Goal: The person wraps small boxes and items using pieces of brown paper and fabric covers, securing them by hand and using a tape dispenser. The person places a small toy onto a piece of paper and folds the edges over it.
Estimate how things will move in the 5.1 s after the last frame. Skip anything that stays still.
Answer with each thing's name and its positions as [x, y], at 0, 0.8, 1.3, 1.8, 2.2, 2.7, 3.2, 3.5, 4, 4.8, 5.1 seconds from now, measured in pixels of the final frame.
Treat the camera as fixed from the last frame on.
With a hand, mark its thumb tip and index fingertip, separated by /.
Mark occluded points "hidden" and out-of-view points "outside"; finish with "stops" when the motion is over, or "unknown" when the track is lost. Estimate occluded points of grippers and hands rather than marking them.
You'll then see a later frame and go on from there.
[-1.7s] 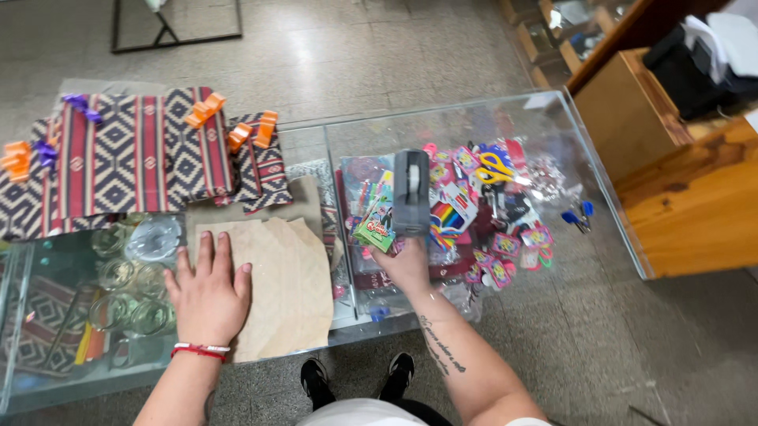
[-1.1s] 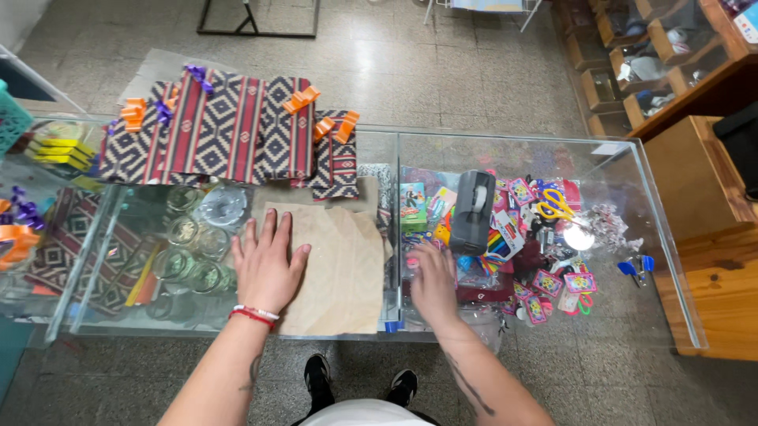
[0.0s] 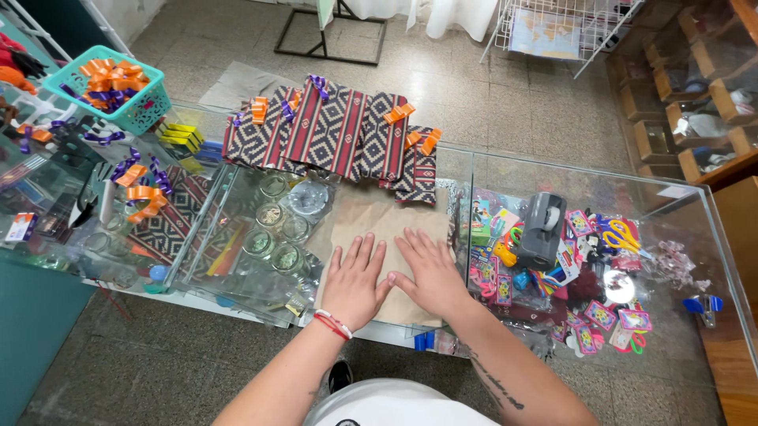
light brown paper sheet: [386, 263] [211, 249] [217, 249] stops
small package in patterned wrapping: [383, 138] [383, 138] [393, 134] [419, 223] [419, 233] [412, 227] [399, 227] [383, 242] [396, 242] [383, 255] [383, 257]
orange ribbon bow: [399, 114] [399, 114] [404, 114] [430, 209] [422, 224] [366, 211] [123, 178] [151, 199] stops
left hand: [394, 275]/[383, 244] [331, 216]/[335, 181] [405, 167]/[379, 107] [414, 278]/[405, 209] [418, 239]/[411, 220] [361, 224]/[359, 207] [165, 185]/[143, 174] [329, 234]/[332, 220] [383, 260]/[381, 222] [393, 280]/[385, 230] [396, 281]/[388, 232]
right hand: [389, 276]/[395, 241] [377, 271]/[389, 233] [380, 273]/[390, 235] [416, 246]/[418, 234] [410, 255]/[422, 251] [408, 250]/[424, 231] [419, 249]/[418, 222] [397, 270]/[377, 246] [410, 254]/[411, 231] [407, 261]/[396, 246] [406, 260]/[390, 242]

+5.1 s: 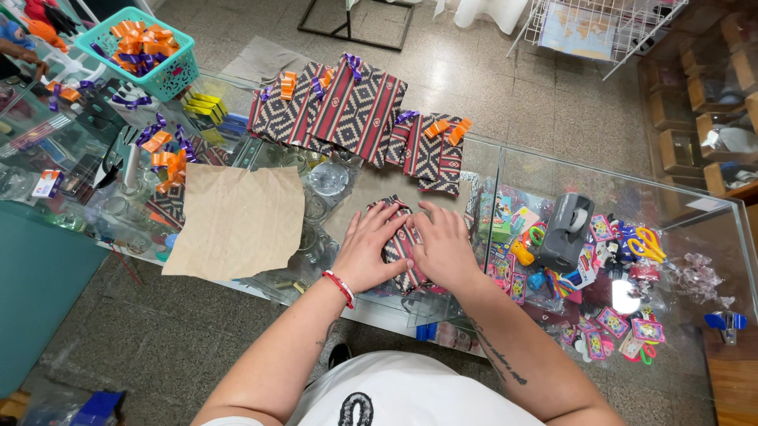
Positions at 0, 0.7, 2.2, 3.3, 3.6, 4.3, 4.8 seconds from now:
left hand: [413, 268]/[409, 218] [411, 265]/[411, 219] [404, 241]/[394, 207] [410, 248]/[403, 211] stops
right hand: [424, 248]/[409, 229] [423, 252]/[424, 241] [433, 269]/[434, 264] [425, 276]/[429, 275] stops

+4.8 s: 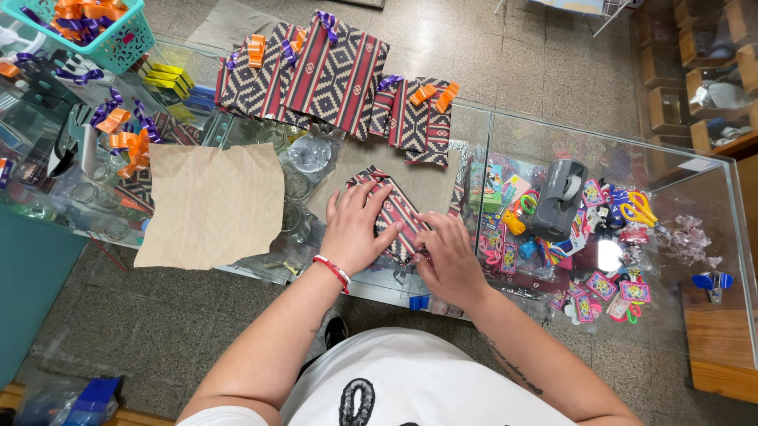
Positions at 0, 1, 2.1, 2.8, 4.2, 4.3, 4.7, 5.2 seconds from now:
left hand: [398, 227]/[390, 188] [398, 225]/[389, 187] [388, 214]/[371, 180] [389, 214]/[374, 181] [349, 214]/[370, 215] [354, 222]/[365, 230] [364, 216]/[366, 219] [365, 227]/[378, 224]
right hand: [418, 255]/[419, 248] [418, 258]/[420, 256] [412, 242]/[415, 237] [413, 244]/[417, 245] [408, 244]/[405, 231] [407, 246]/[405, 241] [408, 227]/[402, 210] [395, 231]/[398, 210]

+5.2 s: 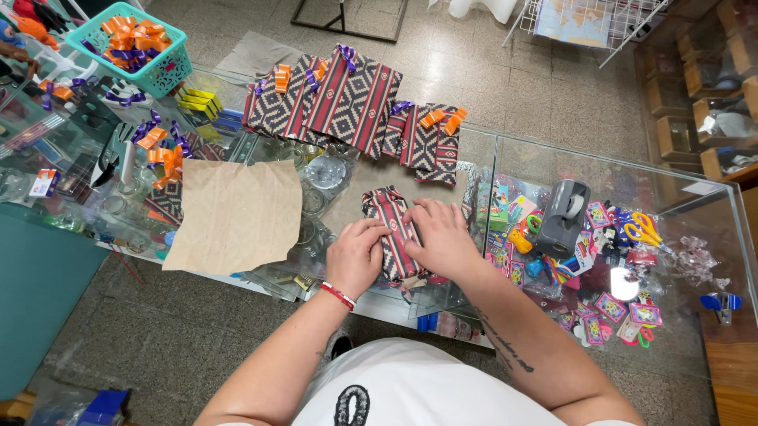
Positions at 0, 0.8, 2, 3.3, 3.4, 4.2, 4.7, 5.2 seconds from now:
small package in patterned wrapping: [394, 234] [389, 230] [413, 248] stops
left hand: [377, 239]/[390, 236] [352, 228]/[369, 222] [381, 240]/[392, 232] stops
right hand: [406, 244]/[409, 225] [417, 254]/[405, 235] [402, 256]/[405, 244] stops

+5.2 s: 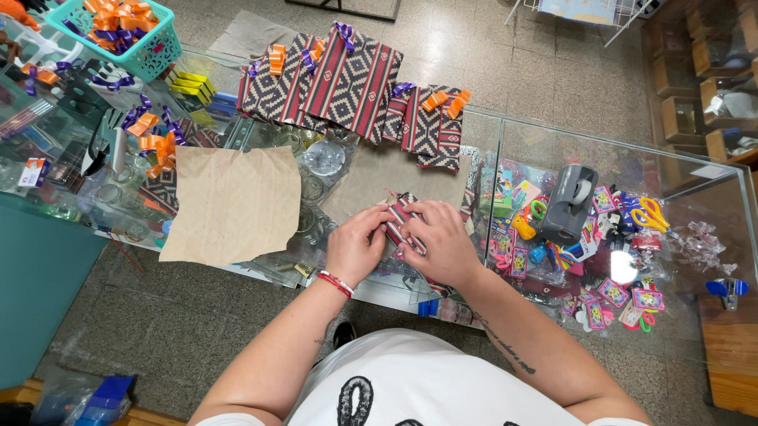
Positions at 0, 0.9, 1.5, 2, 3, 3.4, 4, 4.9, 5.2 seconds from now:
left hand: [382, 228]/[394, 221] [382, 228]/[393, 221] [382, 228]/[394, 220] [391, 228]/[396, 221] [392, 230]/[394, 223] [407, 230]/[412, 222] [417, 216]/[416, 227] [438, 203]/[439, 218] [448, 210]/[449, 223]
right hand: [403, 247]/[408, 237] [403, 246]/[408, 237] [403, 248]/[403, 230] [409, 237]/[412, 235] [423, 244]/[431, 244] [427, 229]/[427, 229] [415, 222]/[417, 223] [436, 210]/[431, 220] [453, 213]/[448, 223]

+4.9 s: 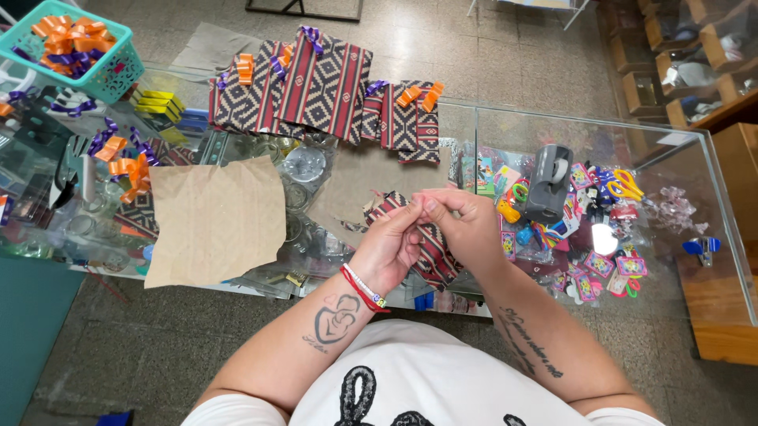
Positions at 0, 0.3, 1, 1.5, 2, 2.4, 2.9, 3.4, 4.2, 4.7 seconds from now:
small package in patterned wrapping: [417, 239] [417, 239] [417, 239] [414, 234] [412, 231] [409, 234] [404, 231] [402, 225] [391, 218] [391, 218]
left hand: [424, 195]/[427, 210] [436, 201]/[438, 214] [401, 185]/[407, 198] [444, 224]/[430, 230] [441, 225]/[429, 230] [439, 222]/[426, 230] [431, 216]/[422, 222] [425, 210]/[416, 215] [461, 225]/[455, 241] [417, 208]/[422, 238]
right hand: [424, 202]/[419, 213] [440, 203]/[437, 214] [456, 240]/[457, 236] [456, 274]/[456, 259] [453, 265]/[458, 265] [455, 262]/[459, 260] [452, 248]/[459, 250] [458, 256]/[460, 255] [466, 225]/[456, 224] [422, 225]/[418, 235]

